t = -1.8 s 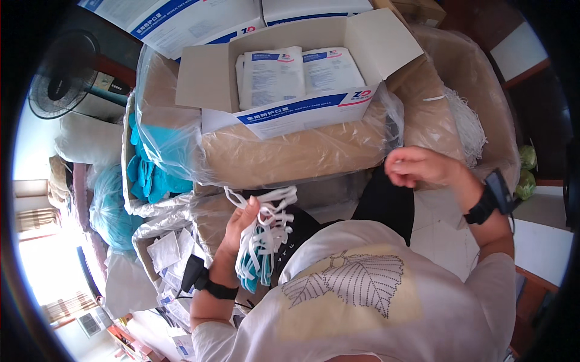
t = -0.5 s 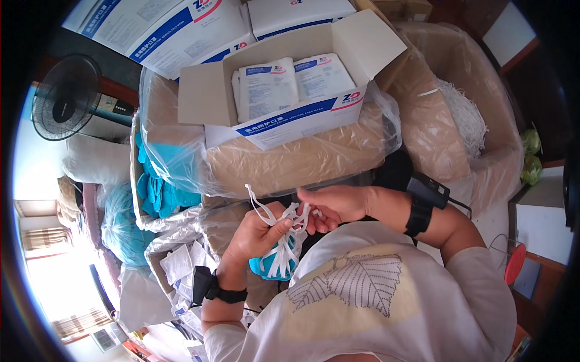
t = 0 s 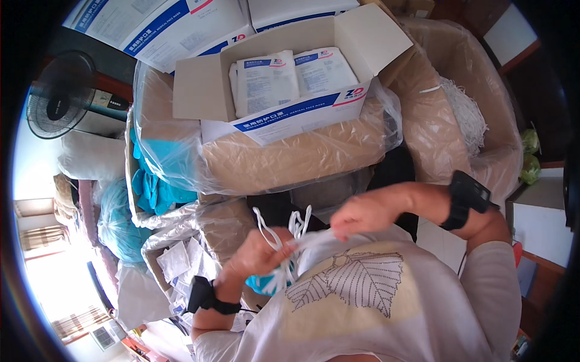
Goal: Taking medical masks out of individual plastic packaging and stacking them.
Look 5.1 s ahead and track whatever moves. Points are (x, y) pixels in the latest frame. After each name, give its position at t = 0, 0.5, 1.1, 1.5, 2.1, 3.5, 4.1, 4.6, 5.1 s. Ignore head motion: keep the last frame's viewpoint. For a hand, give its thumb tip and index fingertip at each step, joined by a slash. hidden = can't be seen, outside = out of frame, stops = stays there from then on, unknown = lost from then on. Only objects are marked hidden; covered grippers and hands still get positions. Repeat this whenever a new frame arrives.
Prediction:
stack of teal masks: (263, 283) (271, 288) (258, 242) (248, 228) (263, 204) (259, 146) (243, 162) (279, 165) (307, 216)
bunch of white elastic straps: (297, 235) (319, 252) (257, 199) (272, 190) (309, 144) (323, 163) (278, 139) (307, 144) (320, 189)
left hand: (294, 246)/(290, 247) (313, 265)/(305, 263) (225, 191)/(248, 192) (255, 172)/(243, 174) (287, 168)/(266, 137) (262, 155)/(263, 136) (251, 173)/(258, 153) (261, 186)/(264, 165) (302, 168)/(300, 176)
right hand: (340, 239)/(345, 243) (398, 245)/(405, 249) (356, 195)/(353, 199) (316, 192)/(315, 191) (267, 217)/(251, 175) (284, 130)/(282, 115) (276, 177)/(274, 164) (312, 170)/(312, 149) (328, 208)/(325, 188)

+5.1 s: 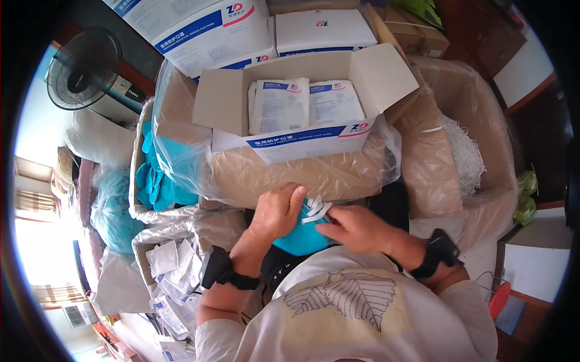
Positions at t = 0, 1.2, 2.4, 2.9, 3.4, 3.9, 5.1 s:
stack of teal masks: (301, 233) (274, 232) (242, 236) (238, 239) (247, 237) (257, 245) (215, 237)
bunch of white elastic straps: (316, 210) (294, 213) (278, 226) (287, 247) (295, 236) (275, 202) (255, 196)
left hand: (303, 188)/(300, 196) (279, 181)/(270, 190) (234, 170)/(246, 184) (244, 170)/(253, 185) (253, 179)/(253, 187) (267, 201)/(262, 197) (191, 160)/(209, 205)
right hand: (321, 229)/(321, 211) (315, 224)/(319, 218) (262, 201)/(259, 194) (276, 235)/(269, 235) (264, 214)/(264, 225) (276, 226)/(264, 215) (265, 202)/(266, 177)

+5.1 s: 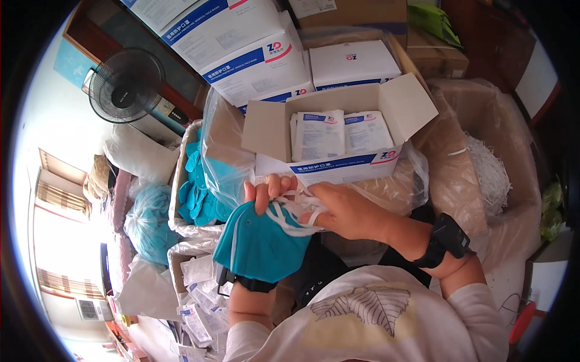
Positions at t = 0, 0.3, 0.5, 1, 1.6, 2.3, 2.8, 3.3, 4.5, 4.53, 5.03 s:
stack of teal masks: (261, 244) (259, 248) (269, 243) (307, 227) (343, 223) (329, 236) (343, 208) (310, 209) (294, 228) (294, 229) (283, 229)
bunch of white elastic straps: (297, 213) (305, 235) (316, 228) (348, 220) (370, 228) (360, 220) (336, 245) (357, 175) (319, 197) (319, 198) (322, 245)
left hand: (244, 181)/(259, 217) (255, 184)/(271, 221) (261, 184)/(277, 217) (257, 175)/(302, 171) (338, 203)/(332, 193) (327, 213)/(322, 201) (341, 191)/(336, 200) (295, 160)/(293, 171) (265, 180)/(271, 193) (268, 181)/(272, 194) (279, 179)/(275, 190)
right hand: (305, 219)/(306, 198) (308, 245)/(301, 239) (314, 232)/(310, 227) (356, 234)/(360, 225) (385, 216)/(386, 208) (365, 227)/(359, 216) (336, 256)/(340, 248) (349, 187)/(355, 172) (307, 201)/(294, 196) (307, 202)/(296, 199) (323, 257)/(322, 253)

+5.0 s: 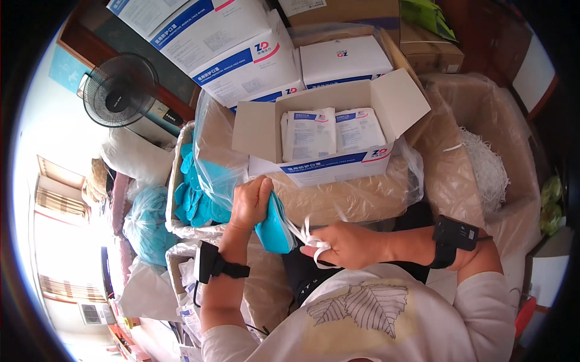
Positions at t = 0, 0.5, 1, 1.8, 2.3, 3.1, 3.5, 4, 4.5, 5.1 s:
stack of teal masks: (275, 228) (284, 223) (177, 215) hidden hidden hidden hidden hidden hidden hidden
bunch of white elastic straps: (313, 244) (303, 233) (483, 144) hidden hidden hidden hidden hidden hidden hidden
white mask packets: (311, 133) (311, 133) (311, 133) (311, 133) (312, 134) (324, 94) (307, 126) stops
left hand: (270, 178)/(266, 189) (279, 178)/(280, 185) (157, 229)/(168, 220) (222, 213)/(209, 208) (205, 207)/(193, 204) (277, 174)/(282, 165) (272, 184)/(280, 178) (278, 189)/(288, 184) (286, 188)/(296, 184) (285, 189)/(296, 185)
right hand: (313, 256)/(313, 252) (297, 247)/(301, 240) (505, 127)/(496, 120) (468, 72)/(462, 75) (324, 132)/(334, 135) (342, 91)/(340, 95) (319, 123)/(321, 123) (317, 129)/(321, 131) (319, 129)/(326, 123) (319, 130)/(327, 127)

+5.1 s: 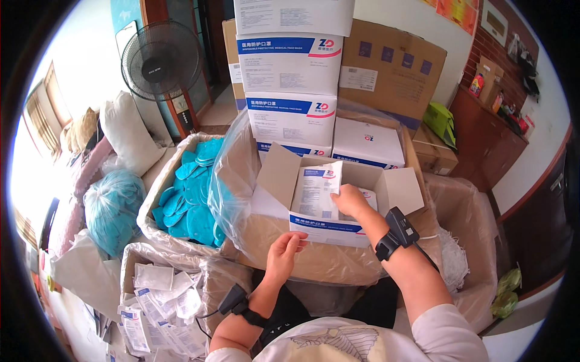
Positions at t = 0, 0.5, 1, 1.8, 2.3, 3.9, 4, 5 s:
white mask packets: (319, 190) (325, 175) (348, 253) (326, 318) (325, 286) (291, 284) (290, 285) (220, 286)
teal mask with white straps: hidden hidden hidden hidden (323, 272) (331, 303) (330, 303) (374, 248)
left hand: (295, 236)/(304, 236) (293, 218)/(299, 215) (337, 240)/(340, 227) (334, 294)/(329, 298) (314, 247)/(316, 256) (286, 256)/(288, 259) (284, 255)/(287, 258) (171, 268)/(178, 271)
right hand: (330, 195)/(336, 195) (340, 179)/(339, 172) (381, 253)/(383, 221) (337, 299)/(349, 295) (338, 302)/(351, 295) (309, 280)/(310, 276) (309, 280)/(310, 277) (372, 207)/(359, 204)

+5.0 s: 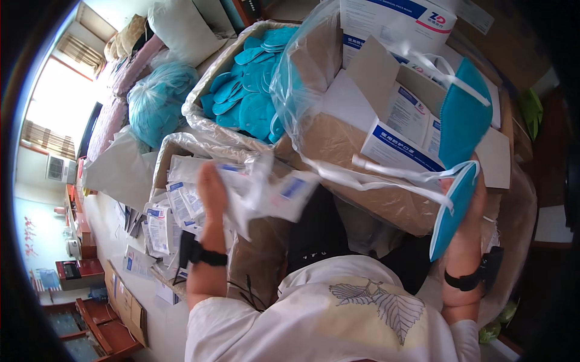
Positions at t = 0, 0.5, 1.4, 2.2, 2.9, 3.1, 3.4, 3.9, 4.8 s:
white mask packets: (263, 192) (216, 198) (193, 211) stops
teal mask with white straps: (455, 210) (460, 237) (404, 273) (414, 242) (397, 224) (391, 223) (390, 226) (377, 223) (365, 206)
teal mask with white straps: (465, 113) (456, 166) (397, 198) (390, 213) (394, 212) (388, 211) (389, 215) (378, 215) (363, 200)
left hand: (209, 165)/(217, 168) (227, 205)/(221, 191) (377, 222)/(386, 205) (388, 212)/(386, 201) (392, 227)/(392, 203) (387, 220)/(386, 201) (385, 213)/(388, 202) (373, 207)/(380, 197) (365, 155)/(365, 163)
right hand: (472, 161)/(458, 149) (472, 197)/(462, 188) (426, 223)/(414, 227) (441, 237)/(427, 226) (413, 222)/(401, 224) (406, 222)/(395, 224) (404, 230)/(404, 225) (430, 273)/(430, 227) (426, 121)/(416, 129)

